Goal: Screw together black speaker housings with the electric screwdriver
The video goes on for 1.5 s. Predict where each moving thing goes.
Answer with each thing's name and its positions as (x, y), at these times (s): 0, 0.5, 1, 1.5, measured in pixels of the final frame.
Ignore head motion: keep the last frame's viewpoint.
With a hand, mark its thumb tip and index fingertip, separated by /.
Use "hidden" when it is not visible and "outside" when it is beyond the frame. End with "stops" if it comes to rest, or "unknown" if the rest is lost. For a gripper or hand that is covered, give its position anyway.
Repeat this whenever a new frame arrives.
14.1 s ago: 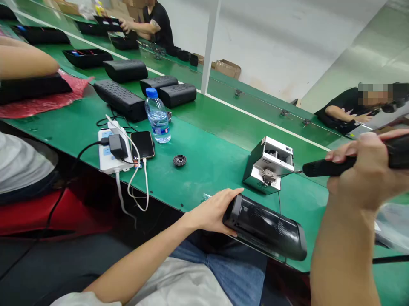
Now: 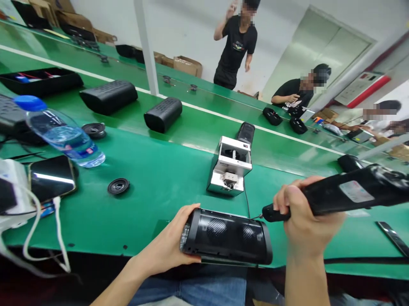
black electric screwdriver: (332, 196) (324, 194) (301, 139) (302, 147)
left hand: (197, 258)/(200, 207) (199, 264)/(201, 207) (202, 268)/(202, 206) (202, 269)/(202, 206)
right hand: (287, 183)/(301, 188) (291, 187)/(308, 179) (268, 136)/(279, 133) (278, 139)/(289, 138)

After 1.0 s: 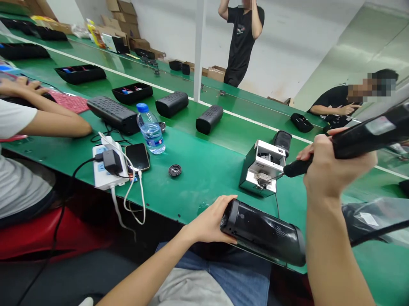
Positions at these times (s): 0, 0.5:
right hand: (317, 139)/(328, 137) (326, 143)/(338, 142)

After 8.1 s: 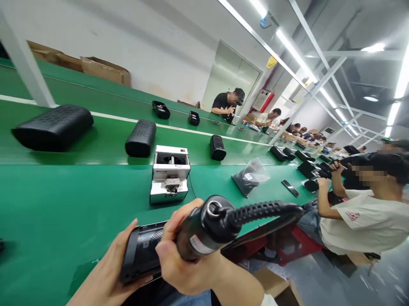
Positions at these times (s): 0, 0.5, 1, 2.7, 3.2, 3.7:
black electric screwdriver: (203, 229) (215, 229) hidden (233, 236) hidden hidden
black speaker housing: (150, 249) (165, 248) (182, 245) (181, 245) (183, 244) (179, 246)
left hand: (146, 262)/(134, 222) (145, 269)/(139, 225) (150, 288)/(141, 222) (154, 288)/(140, 222) (158, 291)/(141, 223) (157, 286)/(142, 222)
right hand: (155, 252)/(174, 223) (160, 253)/(178, 232) unknown

